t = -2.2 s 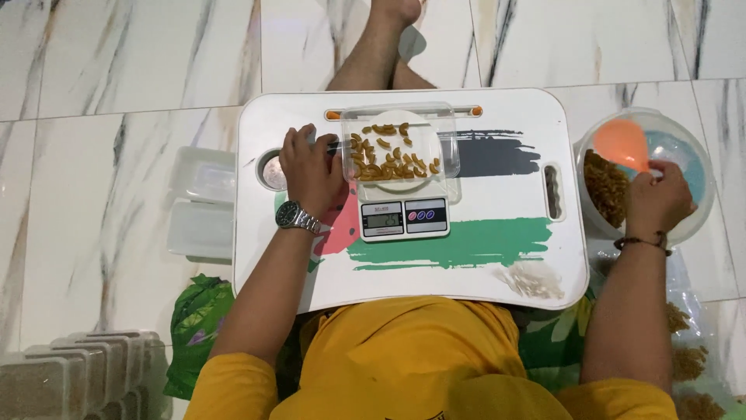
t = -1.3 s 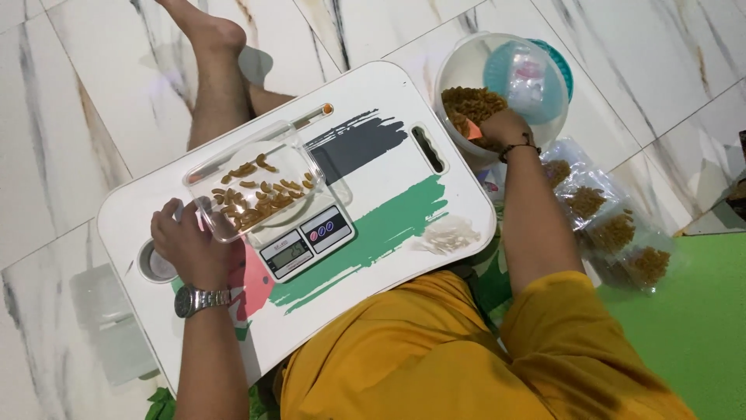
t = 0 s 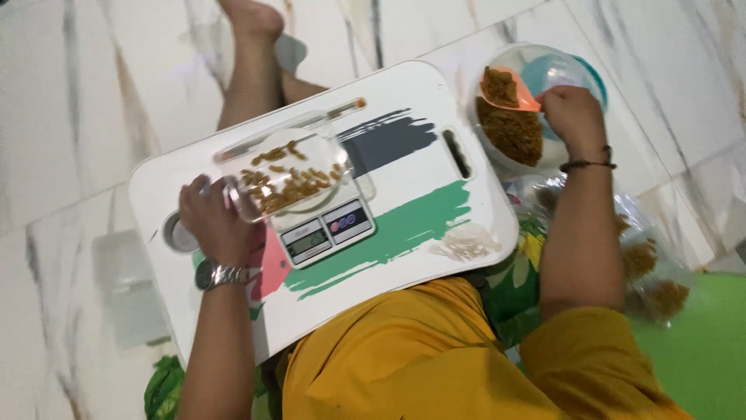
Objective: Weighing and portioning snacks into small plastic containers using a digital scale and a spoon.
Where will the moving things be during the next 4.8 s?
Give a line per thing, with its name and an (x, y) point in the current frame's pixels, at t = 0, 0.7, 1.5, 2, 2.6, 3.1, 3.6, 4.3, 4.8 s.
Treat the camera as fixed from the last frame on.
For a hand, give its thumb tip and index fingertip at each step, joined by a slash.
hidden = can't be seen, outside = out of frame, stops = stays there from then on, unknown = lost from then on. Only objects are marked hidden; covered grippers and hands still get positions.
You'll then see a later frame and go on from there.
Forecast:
orange plastic spoon: (513, 93) (312, 144) (280, 160) (334, 106) (501, 73) (506, 143) (537, 159) stops
clear rectangular plastic container: (287, 170) (287, 170) (287, 170) (287, 170) (287, 170) (287, 170) (287, 170) (237, 224) (205, 284)
left hand: (247, 194)/(227, 181) (250, 192)/(234, 175) (243, 189)/(229, 175) (243, 190)/(231, 174) (243, 192)/(231, 175) (241, 189)/(224, 180) (252, 182)/(242, 167) (111, 313)/(93, 312) (124, 322)/(121, 318)
right hand: (547, 104)/(539, 107) (367, 142)/(355, 133) (335, 152)/(319, 142) (396, 117)/(377, 97) (541, 105)/(533, 87) (533, 134)/(532, 144) (436, 109)/(418, 108) (306, 199)/(291, 180) (267, 246)/(259, 226)

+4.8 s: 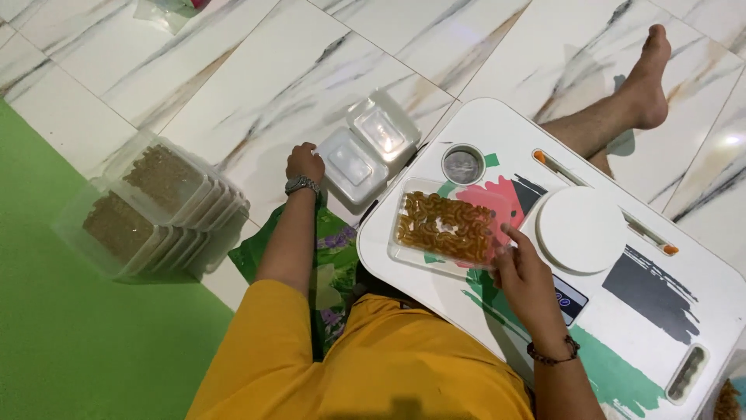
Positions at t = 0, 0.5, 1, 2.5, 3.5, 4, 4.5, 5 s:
clear rectangular plastic container: (450, 225) (447, 223) (447, 223) (450, 228) (451, 227) (449, 232) (449, 233) (450, 189)
clear plastic lid: (350, 165) (350, 166) (342, 109) (459, 224) (458, 226) (456, 231) (457, 230) (454, 186)
left hand: (314, 154)/(312, 149) (305, 151)/(307, 150) (268, 132)/(260, 98) (399, 209)/(391, 207) (397, 209)/(392, 208) (394, 203)/(391, 214) (397, 185)/(395, 188) (453, 244)/(434, 213)
right hand: (504, 250)/(505, 228) (515, 256)/(527, 231) (529, 248)/(529, 222) (507, 228)/(508, 214) (512, 232)/(509, 216) (506, 234)/(505, 220) (503, 238)/(504, 228) (485, 237)/(494, 227)

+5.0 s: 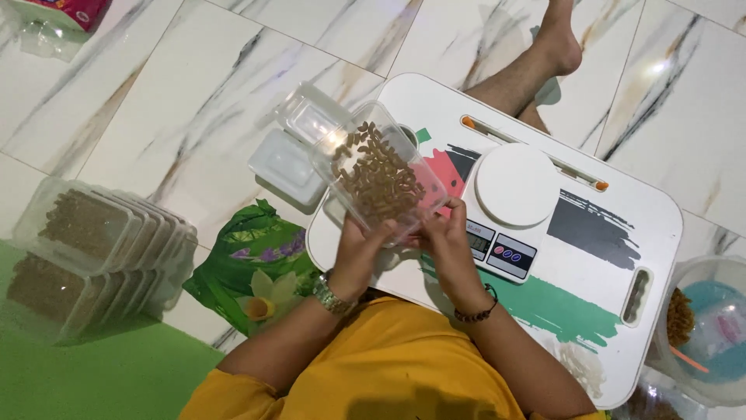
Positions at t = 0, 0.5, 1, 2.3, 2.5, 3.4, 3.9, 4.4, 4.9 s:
clear rectangular plastic container: (379, 173) (210, 142) (193, 184) (188, 200) stops
clear plastic lid: (379, 168) (205, 139) (191, 182) (187, 199) stops
clear rectangular plastic container: (312, 118) (312, 118) (312, 118) (319, 127) (319, 130) (426, 129) (533, 194) stops
left hand: (398, 225)/(377, 199) (231, 168)/(211, 177) (205, 201)/(205, 196) (335, 164)/(332, 164) (334, 163)/(330, 165) (395, 132)/(398, 129) (468, 168)/(485, 165) (469, 167)/(501, 139) (458, 154)/(471, 129)
right hand: (425, 213)/(435, 201) (398, 225)/(398, 208) (391, 219)/(386, 207) (405, 228)/(395, 220) (406, 228)/(395, 221) (554, 199)/(536, 173) (612, 248)/(596, 219) (595, 257)/(580, 233) (612, 262)/(608, 241)

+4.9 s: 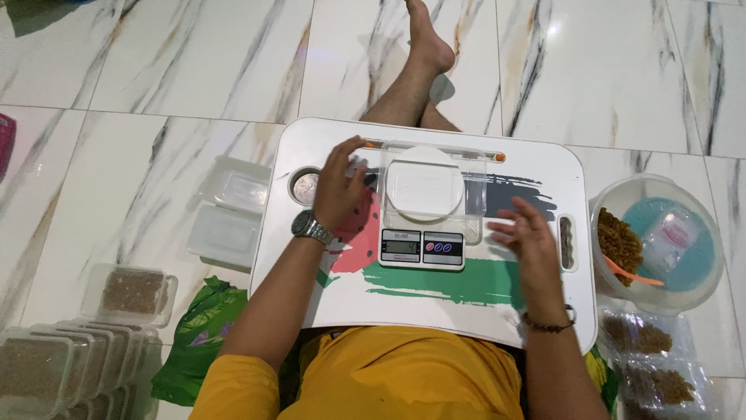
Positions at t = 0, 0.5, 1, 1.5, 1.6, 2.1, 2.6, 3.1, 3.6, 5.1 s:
orange plastic spoon: (624, 273) (604, 252) (592, 240) (586, 240) (585, 239) (589, 235) (592, 229) (623, 209) (522, 163) (580, 152)
left hand: (362, 166)/(363, 140) (347, 175)/(334, 151) (339, 177)/(330, 154) (339, 176)/(331, 155) (340, 177)/(331, 154) (338, 176)/(329, 155) (336, 177)/(326, 153) (338, 168)/(329, 145) (350, 170)/(338, 144) (347, 168)/(335, 145)
right hand: (523, 219)/(519, 201) (595, 243)/(615, 245) (600, 236)/(611, 232) (595, 251)/(591, 260) (593, 250)/(592, 259) (599, 252)/(593, 251) (603, 247)/(597, 255) (642, 231)/(636, 228) (560, 180)/(546, 180) (596, 185)/(602, 162)

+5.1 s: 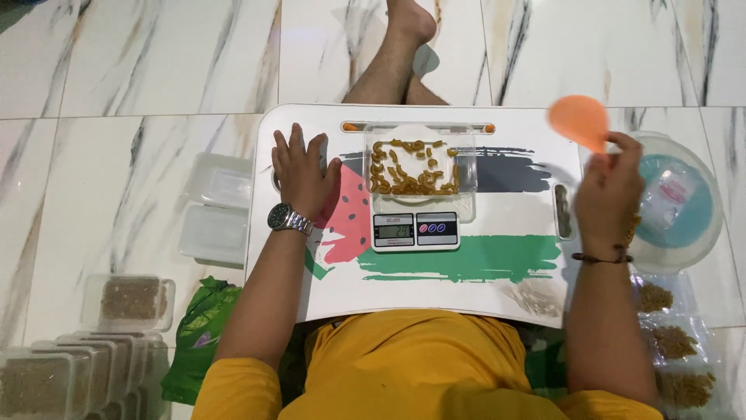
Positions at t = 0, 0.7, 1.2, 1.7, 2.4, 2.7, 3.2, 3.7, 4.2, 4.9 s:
orange plastic spoon: (584, 126) (633, 178) (633, 180) (632, 179) (634, 180) (585, 211) (588, 204) (604, 193) (626, 167) (443, 157)
left hand: (336, 162)/(321, 137) (335, 162)/(320, 136) (336, 162)/(321, 136) (336, 161)/(320, 137) (326, 166)/(312, 139) (320, 168)/(307, 145) (320, 170)/(306, 146) (319, 172)/(306, 148) (325, 162)/(309, 135) (327, 159)/(312, 135)
right hand: (601, 159)/(608, 134) (642, 211)/(651, 194) (641, 211)/(650, 198) (641, 211)/(649, 197) (642, 208)/(650, 193) (605, 226)/(607, 222) (605, 217)/(598, 220) (626, 209)/(615, 212) (660, 186)/(656, 183) (483, 164)/(475, 156)

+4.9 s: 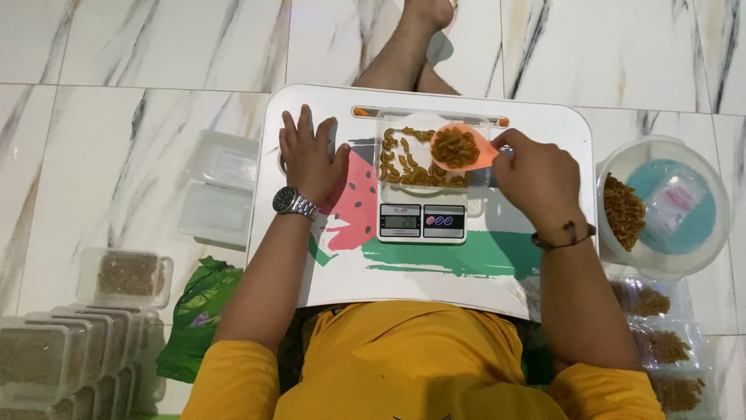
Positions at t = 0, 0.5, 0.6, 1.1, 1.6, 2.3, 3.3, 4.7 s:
orange plastic spoon: (467, 149) (461, 136) (463, 133) (512, 127) (601, 130) (634, 177) (583, 213) hidden
clear rectangular plastic container: (431, 152) (431, 152) (431, 152) (431, 152) (431, 152) (431, 152) (431, 152) (340, 197)
left hand: (347, 146)/(332, 119) (346, 144)/(331, 119) (346, 144)/(331, 119) (346, 144)/(331, 118) (345, 147)/(331, 120) (344, 146)/(331, 119) (336, 147)/(324, 120) (188, 211)/(180, 207)
right hand: (510, 159)/(501, 151) (497, 150)/(490, 130) (497, 147)/(490, 128) (541, 149)/(536, 128) (618, 168)/(623, 143) (652, 207)/(649, 193) (608, 231)/(617, 243) (393, 190)/(386, 167)

